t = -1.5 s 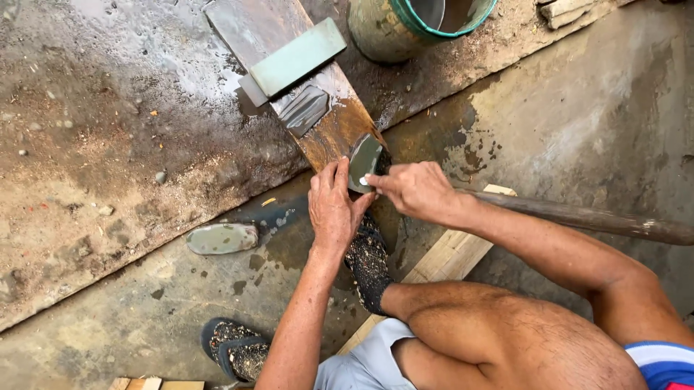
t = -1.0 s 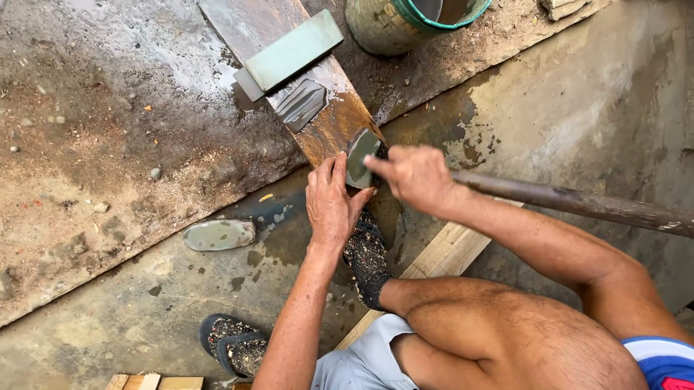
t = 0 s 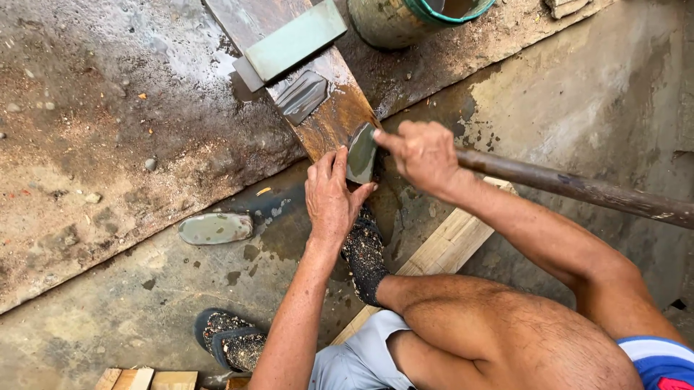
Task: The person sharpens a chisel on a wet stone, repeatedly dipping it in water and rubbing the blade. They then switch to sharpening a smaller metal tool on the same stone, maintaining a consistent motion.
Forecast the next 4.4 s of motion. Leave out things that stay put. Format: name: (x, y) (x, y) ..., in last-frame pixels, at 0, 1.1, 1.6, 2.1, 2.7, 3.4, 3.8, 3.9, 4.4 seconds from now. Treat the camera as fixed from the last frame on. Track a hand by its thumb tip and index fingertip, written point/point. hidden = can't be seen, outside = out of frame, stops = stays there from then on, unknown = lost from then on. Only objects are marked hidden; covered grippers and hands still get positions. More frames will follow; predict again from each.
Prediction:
long wooden-handled chisel: (526, 175) (522, 174) (524, 182) (523, 185) (523, 186) (522, 174) (527, 194) (524, 192) (518, 193)

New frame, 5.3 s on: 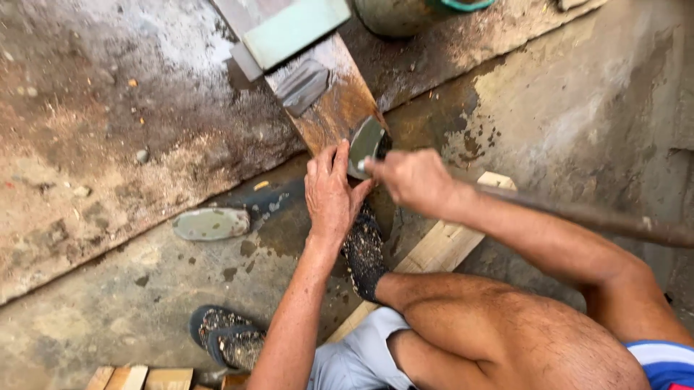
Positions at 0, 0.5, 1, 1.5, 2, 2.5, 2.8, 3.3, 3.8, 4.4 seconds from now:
long wooden-handled chisel: (523, 202) (497, 113) (340, 180) (283, 214) (341, 215) (346, 215) (343, 215) stops
small dark angular whetstone: (368, 145) (371, 126) (371, 126) (375, 123) (420, 132) (401, 124) (398, 119) (401, 110) (402, 113) (400, 99)
left hand: (371, 184)/(345, 140) (395, 174)/(344, 116) (338, 204)/(320, 170) (287, 222)/(276, 202) (350, 223)/(335, 206) (354, 224)/(335, 221) (353, 224)/(336, 225) (355, 222)/(333, 229) stops
right hand: (384, 155)/(369, 147) (479, 1)/outside outside/(393, 5) (337, 167)/(351, 138) (440, 135)/(422, 117) (413, 127)/(404, 106) (398, 126)/(402, 103) (399, 115)/(411, 93) (401, 114)/(415, 92) (397, 109)/(409, 89)

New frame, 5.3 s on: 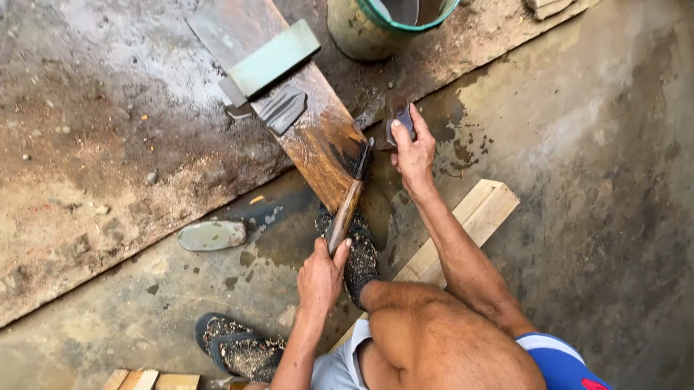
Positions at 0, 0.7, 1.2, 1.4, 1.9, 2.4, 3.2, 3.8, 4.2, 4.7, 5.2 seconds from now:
small dark angular whetstone: (399, 124) (383, 127) (383, 146) (380, 123) (381, 139) (385, 120) (390, 127) (388, 143) (392, 135) (385, 130) (391, 111)
right hand: (394, 125)/(407, 106) (383, 133)/(393, 111) (382, 140)/(394, 117) (381, 127)/(393, 105) (380, 141)/(393, 116) (383, 127)/(394, 104) (389, 134)/(402, 112) (387, 142)/(402, 118) (393, 139)/(403, 118) (386, 134)/(396, 113) (389, 112)/(401, 91)

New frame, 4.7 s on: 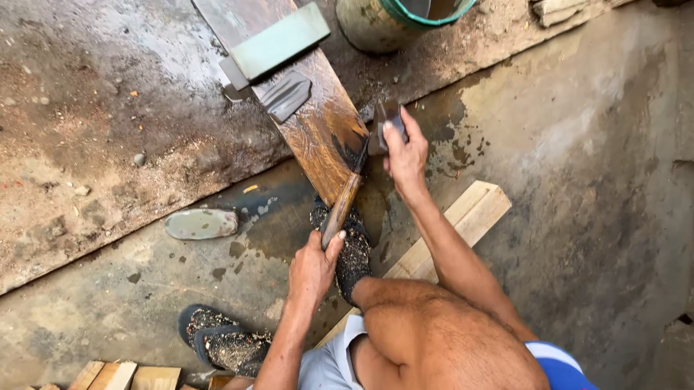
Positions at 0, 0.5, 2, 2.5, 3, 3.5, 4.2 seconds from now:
small dark angular whetstone: (387, 126) (395, 107) (390, 140) (389, 131) (387, 104) (391, 122) (399, 118)
right hand: (388, 129)/(399, 110) (394, 107)/(405, 88) (392, 142)/(404, 121) (390, 135)/(400, 115) (386, 109)/(402, 86) (392, 127)/(405, 109) (399, 125)/(412, 109)

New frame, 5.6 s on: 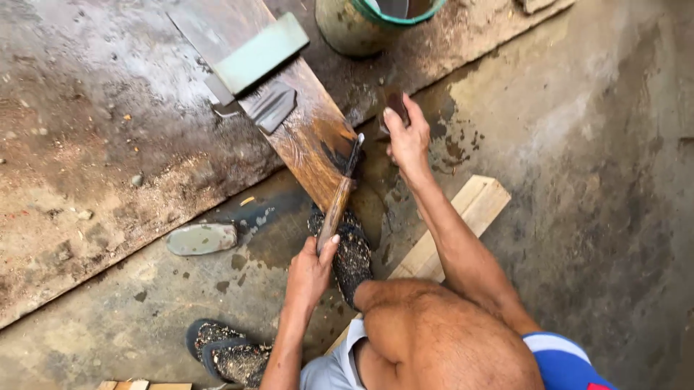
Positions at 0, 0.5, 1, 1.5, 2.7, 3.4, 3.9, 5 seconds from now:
long wooden-handled chisel: (327, 231) (321, 230) (324, 227) (324, 228) (324, 231) (309, 232) (255, 253) (220, 293)
small dark angular whetstone: (394, 112) (369, 112) (371, 129) (371, 132) (373, 125) (380, 108) (298, 143) outside
left hand: (333, 235)/(318, 241) (330, 238)/(318, 247) (329, 236)/(318, 246) (330, 238)/(316, 245) (331, 237)/(315, 245) (315, 238)/(299, 248) (260, 268)/(263, 275) (232, 313)/(232, 299)
right hand: (386, 110)/(399, 92) (369, 120)/(380, 102) (371, 135)/(384, 113) (369, 133)/(382, 112) (373, 128)/(383, 107) (376, 112)/(390, 92) (315, 147)/(323, 124) (220, 318)/(181, 273)

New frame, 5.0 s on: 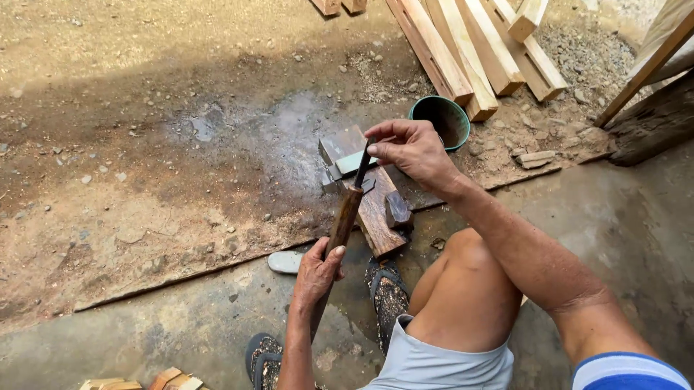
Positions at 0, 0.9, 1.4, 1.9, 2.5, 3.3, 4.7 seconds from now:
long wooden-handled chisel: (338, 238) (340, 236) (344, 234) (353, 241) (352, 244) (352, 238) (353, 239)
left hand: (341, 247)/(339, 254) (357, 244)/(338, 241) (349, 242)/(342, 238) (343, 240)/(361, 247) (339, 240)/(363, 249) (348, 239)/(355, 243) (346, 237)/(356, 249)
right hand: (372, 147)/(367, 138) (377, 141)/(376, 118) (382, 126)/(377, 111) (379, 127)/(371, 135) (380, 127)/(370, 137) (378, 125)/(372, 99) (376, 126)/(366, 108)

